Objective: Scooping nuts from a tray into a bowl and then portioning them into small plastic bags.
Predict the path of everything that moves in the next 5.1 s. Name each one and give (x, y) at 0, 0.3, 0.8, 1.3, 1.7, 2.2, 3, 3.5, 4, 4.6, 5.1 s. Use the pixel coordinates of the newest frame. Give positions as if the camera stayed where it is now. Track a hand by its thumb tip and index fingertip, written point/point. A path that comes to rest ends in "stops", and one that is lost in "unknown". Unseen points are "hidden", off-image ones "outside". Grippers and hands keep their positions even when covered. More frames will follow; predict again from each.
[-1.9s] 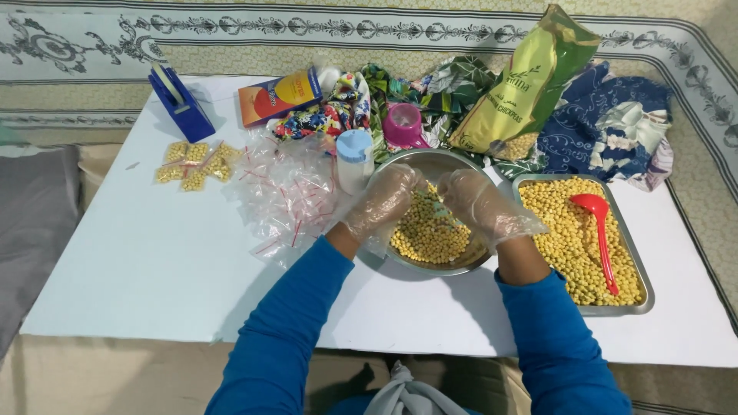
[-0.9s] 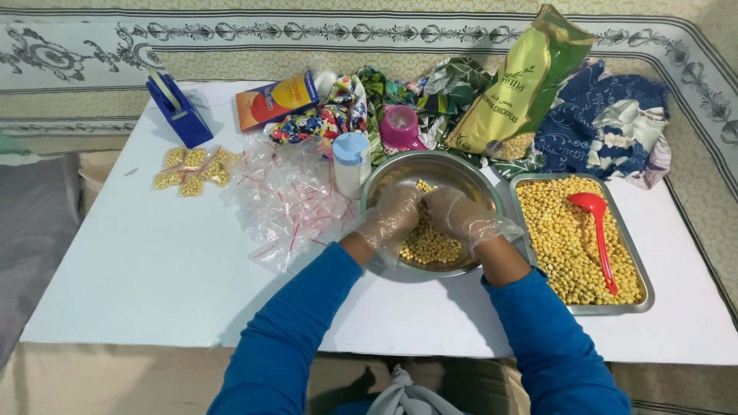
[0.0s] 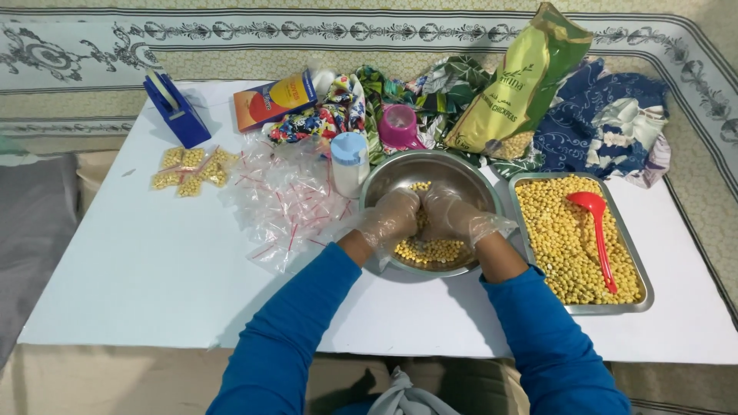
left hand: (413, 228)/(407, 215) (405, 213)/(408, 211) (413, 209)/(411, 196) (417, 251)/(406, 225) (408, 207)/(414, 208) (419, 216)/(420, 189) (408, 205)/(410, 207) (406, 231)/(406, 210) (412, 208)/(416, 201) (408, 192)/(424, 176) (413, 220)/(415, 196)
right hand: (421, 232)/(419, 205) (423, 222)/(421, 214) (438, 211)/(424, 188) (429, 252)/(426, 212) (405, 218)/(417, 204) (428, 201)/(418, 180) (434, 219)/(441, 210) (437, 265)/(431, 200) (441, 216)/(442, 206) (428, 186)/(428, 177) (416, 235)/(418, 199)

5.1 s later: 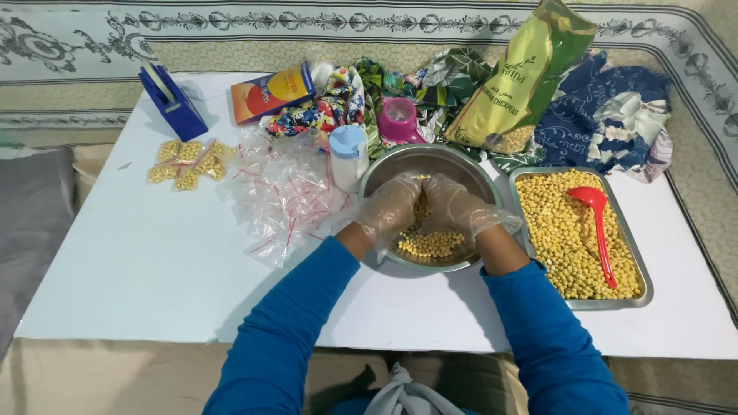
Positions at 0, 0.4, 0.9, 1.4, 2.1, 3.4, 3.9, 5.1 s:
left hand: (415, 215)/(416, 191) (406, 197)/(412, 191) (410, 243)/(396, 217) (414, 200)/(420, 197) (400, 211)/(408, 199) (410, 222)/(408, 218) (405, 196)/(410, 191) (413, 194)/(417, 191)
right hand: (418, 230)/(420, 194) (436, 206)/(436, 199) (438, 253)/(435, 199) (441, 214)/(440, 210) (419, 223)/(418, 183) (424, 247)/(429, 211) (429, 203)/(436, 190) (446, 205)/(447, 202)

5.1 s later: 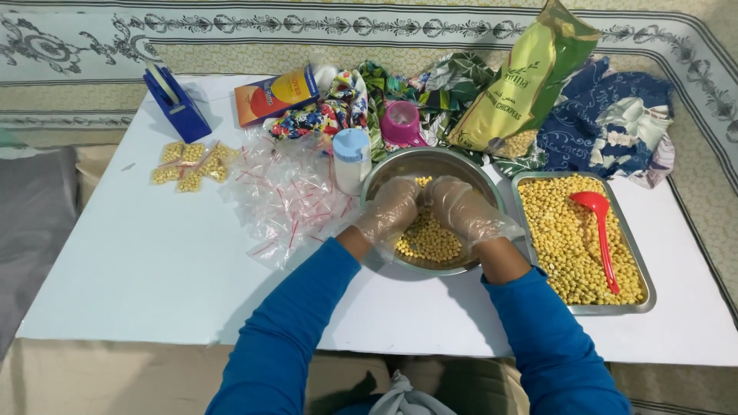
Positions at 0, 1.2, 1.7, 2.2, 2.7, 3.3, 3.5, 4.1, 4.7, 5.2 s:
small clear zip bag: hidden hidden hidden (279, 192) (266, 188) (241, 198) (263, 191) (406, 178) (431, 173) (429, 180)
left hand: (414, 197)/(418, 194) (423, 203)/(422, 172) (267, 209)/(261, 185) (298, 194)/(273, 182) (254, 186)/(254, 175) (223, 195)/(230, 181) (237, 184)/(249, 170) (427, 182)/(398, 147) (430, 184)/(412, 165) (441, 175)/(425, 159)
right hand: (447, 209)/(448, 205) (437, 201)/(432, 185) (414, 186)/(422, 181) (286, 194)/(289, 180) (285, 193)/(275, 173) (249, 191)/(242, 179) (272, 184)/(272, 170) (402, 171)/(405, 175) (426, 172)/(426, 176) (430, 180)/(426, 171)

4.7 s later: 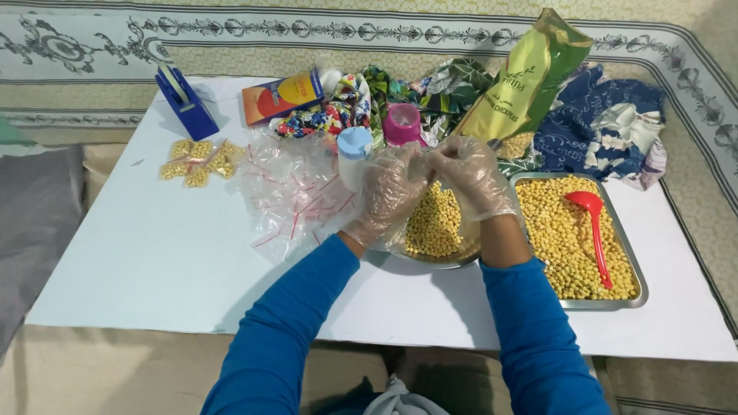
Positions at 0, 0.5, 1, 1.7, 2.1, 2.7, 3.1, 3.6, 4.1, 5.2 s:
small clear zip bag: (429, 164) (427, 169) (433, 165) (430, 177) (429, 177) (413, 171) (413, 172) (425, 187) (422, 188) (427, 184)
left hand: (428, 175)/(411, 158) (438, 166)/(424, 150) (423, 167)/(419, 152) (444, 195)/(436, 159) (443, 187)/(434, 166) (435, 173)/(428, 158) (434, 177)/(425, 156) (440, 196)/(436, 180) (441, 201)/(439, 178) (441, 189)/(435, 174)
right hand: (424, 160)/(424, 165) (428, 169)/(424, 160) (449, 170)/(444, 160) (421, 173)/(425, 175) (430, 171)/(433, 171) (415, 217)/(403, 207) (437, 209)/(437, 202) (436, 187)/(437, 177) (428, 187)/(419, 175) (446, 180)/(432, 168)

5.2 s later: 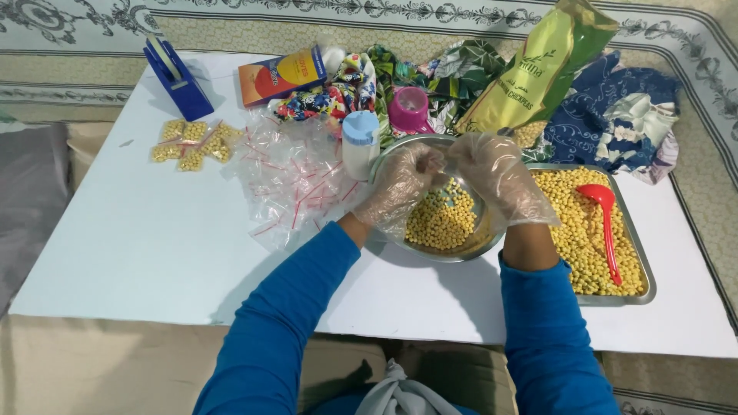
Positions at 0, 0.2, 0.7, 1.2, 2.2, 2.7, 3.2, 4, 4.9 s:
small clear zip bag: (436, 171) (421, 159) (423, 159) (436, 173) (432, 174) (438, 173) (438, 174) (419, 155) (419, 153)
left hand: (451, 176)/(444, 160) (433, 150)/(436, 144) (453, 164)/(449, 146) (448, 175)/(444, 156) (418, 176)/(419, 174) (459, 182)/(458, 173) (454, 188)/(445, 169) (447, 152)/(435, 130) (439, 150)/(425, 134)
right hand: (457, 167)/(443, 155) (440, 215)/(433, 182) (440, 231)/(434, 213) (454, 171)/(447, 160) (440, 167)/(429, 157) (451, 167)/(462, 173) (440, 156)/(453, 174) (434, 213)/(446, 183) (444, 229)/(444, 210)

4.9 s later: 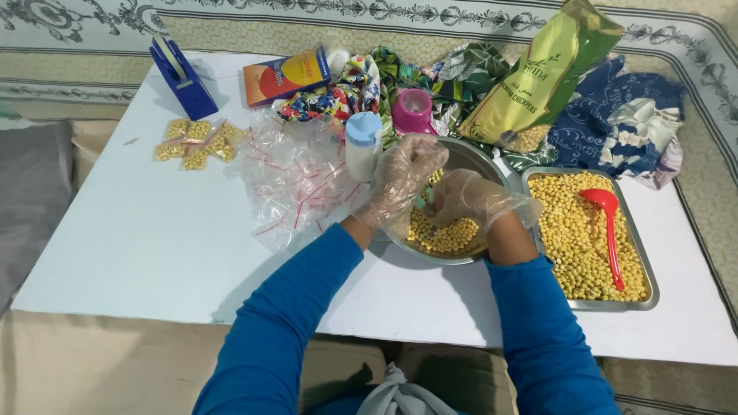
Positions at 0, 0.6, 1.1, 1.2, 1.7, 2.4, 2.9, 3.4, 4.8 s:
small clear zip bag: (423, 157) (425, 160) (433, 165) (429, 163) (434, 166) (426, 166) (430, 162) (440, 173) (440, 169)
left hand: (443, 154)/(430, 138) (435, 149)/(432, 137) (452, 172)/(442, 147) (454, 166)/(441, 146) (446, 163)/(445, 153) (437, 144)/(431, 135) (448, 170)/(448, 151) (456, 184)/(452, 172) (461, 185)/(457, 165)
right hand: (447, 233)/(447, 214) (431, 178)/(431, 169) (432, 155)/(438, 155) (428, 159)/(432, 159) (430, 151)/(431, 158) (428, 204)/(430, 195) (463, 196)/(458, 188) (451, 169)/(440, 161) (449, 166)/(446, 158)

